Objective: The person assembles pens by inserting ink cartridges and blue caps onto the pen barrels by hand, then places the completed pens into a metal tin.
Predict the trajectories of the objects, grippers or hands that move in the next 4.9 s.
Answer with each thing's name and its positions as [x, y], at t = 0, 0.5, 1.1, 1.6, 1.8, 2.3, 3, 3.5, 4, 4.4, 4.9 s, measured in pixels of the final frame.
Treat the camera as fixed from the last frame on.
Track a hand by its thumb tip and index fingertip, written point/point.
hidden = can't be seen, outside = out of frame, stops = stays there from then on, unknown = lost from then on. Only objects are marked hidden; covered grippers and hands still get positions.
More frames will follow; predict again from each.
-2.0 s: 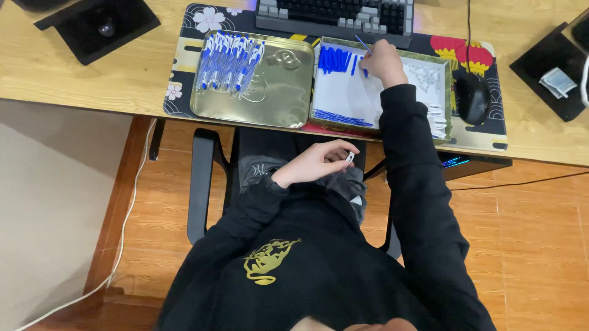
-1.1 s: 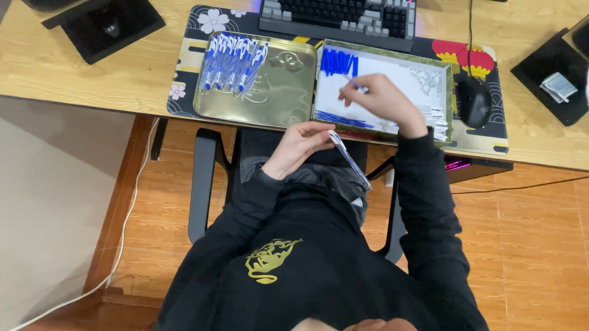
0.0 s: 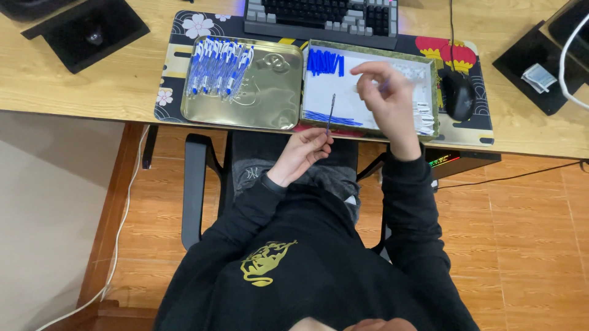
thin blue ink refill: [384, 86] [397, 57] [408, 47] [337, 106] [329, 93] [335, 108] [414, 89] [414, 100] [409, 109] [383, 143] [389, 137]
clear pen barrel with white clip: [401, 84] [423, 56] [370, 88] [331, 110] [343, 109] [370, 106] [403, 102] [396, 103] hidden hidden hidden
thin blue ink refill: [331, 115] [334, 112] [333, 107] [321, 93] [328, 82] [340, 118] hidden hidden hidden hidden hidden
left hand: [324, 138]/[330, 134] [326, 137]/[333, 132] [326, 132]/[330, 129] [317, 125]/[323, 112] [324, 129]/[330, 118] [322, 130]/[329, 120] [328, 133]/[334, 123] [327, 133]/[335, 129] [277, 92]/[282, 87] [249, 87]/[247, 86] [280, 103]/[281, 87]
right hand: [361, 77]/[353, 72] [370, 56]/[373, 62] [408, 49]/[419, 57] [320, 96]/[316, 93] [340, 90]/[339, 85] [331, 113]/[330, 107] [414, 100]/[417, 99] [409, 113]/[411, 114] [399, 119]/[396, 118] [371, 145]/[362, 137] [368, 131]/[363, 125]

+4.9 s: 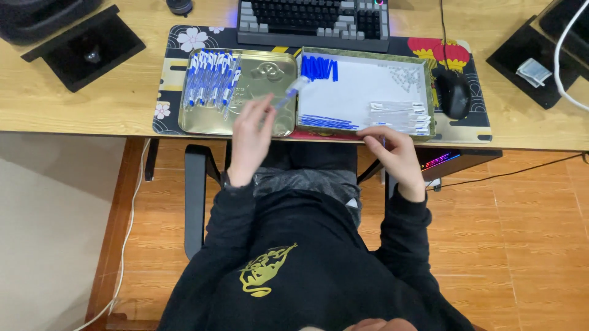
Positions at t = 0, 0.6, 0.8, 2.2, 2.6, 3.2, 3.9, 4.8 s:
thin blue ink refill: [384, 142] [347, 145] [357, 135] [353, 139] [340, 145] [342, 144] [355, 135] [373, 136]
clear pen barrel with white clip: [289, 95] [327, 143] [328, 145] [307, 134] [311, 140] [315, 137] [312, 138] [328, 148]
blue pen cap: hidden hidden hidden [314, 112] [303, 110] [310, 124] [312, 120] [342, 139]
left hand: [275, 112]/[274, 97] [323, 147]/[334, 145] [324, 145]/[334, 145] [303, 125]/[309, 121] [306, 124]/[309, 118] [316, 138]/[312, 124] [317, 138]/[311, 126] [333, 155]/[331, 140]
right hand: [362, 136]/[357, 130] [328, 144]/[324, 136] [334, 138]/[335, 125] [336, 132]/[328, 126] [322, 137]/[316, 131] [325, 139]/[320, 136] [344, 128]/[330, 132] [347, 133]/[343, 132]

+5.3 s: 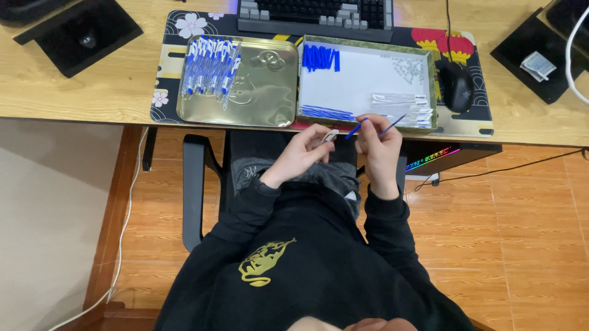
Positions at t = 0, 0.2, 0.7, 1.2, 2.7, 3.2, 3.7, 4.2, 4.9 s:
thin blue ink refill: [391, 126] [368, 126] [360, 129] [360, 130] [360, 41] [347, 38] [338, 57] [325, 96] [377, 58]
clear pen barrel with white clip: [327, 139] [314, 136] [315, 141] [311, 141] [281, 117] [285, 117] [285, 131] [277, 116] [346, 61]
blue pen cap: [355, 130] [337, 136] [332, 138] [334, 138] [353, 66] [343, 60] stops
left hand: [332, 145]/[337, 135] [331, 143]/[333, 136] [329, 141]/[330, 138] [327, 142]/[330, 140] [298, 112]/[302, 111] [301, 115]/[306, 113] [278, 107]/[300, 127] [245, 110]/[266, 96] [316, 129]/[323, 131]
right hand: [364, 121]/[358, 119] [343, 125]/[339, 123] [337, 128]/[334, 125] [338, 129]/[335, 125] [358, 53]/[355, 56] [343, 51]/[345, 58] [324, 60]/[327, 76] [303, 120]/[297, 111] [340, 63]/[337, 64]

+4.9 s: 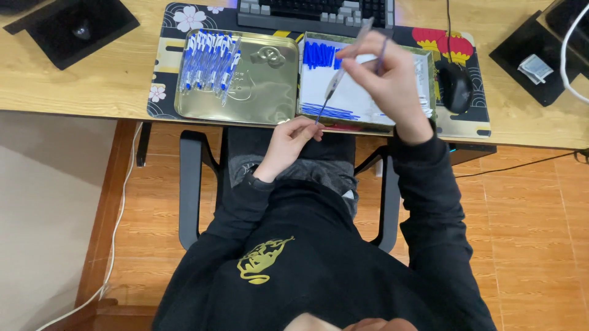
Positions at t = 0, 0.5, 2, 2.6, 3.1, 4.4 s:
thin blue ink refill: [382, 55] [350, 76] [324, 97] [329, 85] [360, 66] [402, 63]
clear pen barrel with white clip: [350, 57] [331, 65] [314, 91] [328, 81] [362, 63] [397, 96]
thin blue ink refill: [323, 108] [320, 101] [310, 98] [323, 96] hidden hidden
right hand: [344, 59]/[341, 60] [323, 81]/[348, 94] [314, 107]/[308, 101] [332, 89]/[335, 93] [364, 74]/[368, 77] [405, 79]/[408, 81]

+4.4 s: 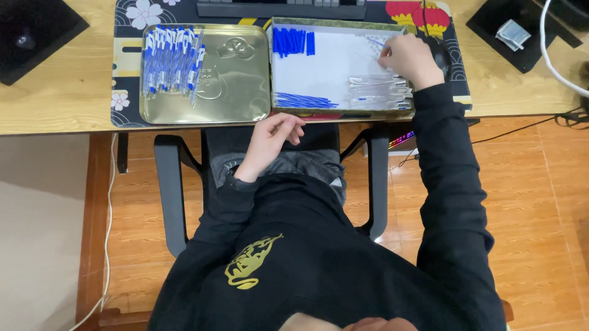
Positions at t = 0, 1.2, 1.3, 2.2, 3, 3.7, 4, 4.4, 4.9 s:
thin blue ink refill: [377, 43] [425, 54] [425, 55] [422, 58] [427, 60] [468, 66] [488, 83] [452, 87] [359, 104]
clear pen barrel with white clip: hidden hidden hidden hidden hidden hidden hidden [213, 67] [330, 151]
left hand: [294, 119]/[304, 125] [196, 84]/[191, 78] [194, 85]/[191, 76] outside outside [216, 75]/[212, 74] [205, 76]/[202, 71] [215, 79]/[212, 70] [324, 160]/[330, 140]
right hand: [382, 60]/[386, 62] [435, 54]/[439, 40] [434, 54]/[440, 39] [421, 57]/[435, 41] [427, 67]/[436, 49] [476, 60]/[478, 49] [496, 68]/[487, 56] [434, 85]/[431, 80] [349, 102]/[335, 91]

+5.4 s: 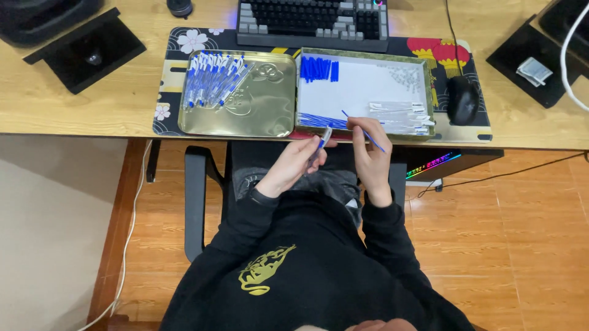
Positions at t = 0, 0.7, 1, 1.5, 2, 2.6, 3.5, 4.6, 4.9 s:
thin blue ink refill: [364, 132] [345, 148] [341, 149] [336, 159] [349, 144] [359, 134] [371, 132] [391, 67] [341, 37]
clear pen barrel with white clip: [319, 147] [303, 137] [311, 139] [308, 131] [314, 141] [319, 149] [332, 148] [331, 155] [336, 159]
blue pen cap: [330, 126] [300, 108] [297, 116] [290, 118] [304, 130] [321, 134] [342, 137] [371, 89] hidden
left hand: [317, 137]/[330, 146] [303, 128]/[313, 119] [314, 135]/[313, 126] [309, 132]/[310, 122] [319, 142]/[315, 129] [326, 148]/[321, 139] [330, 154]/[334, 145] [335, 160]/[335, 144] [336, 166]/[345, 145]
right hand: [357, 125]/[348, 117] [329, 137]/[322, 132] [325, 138]/[318, 130] [318, 143]/[313, 135] [329, 139]/[322, 136] [353, 131]/[339, 119] [346, 132]/[342, 129] [369, 76]/[371, 73] [330, 51]/[335, 53]

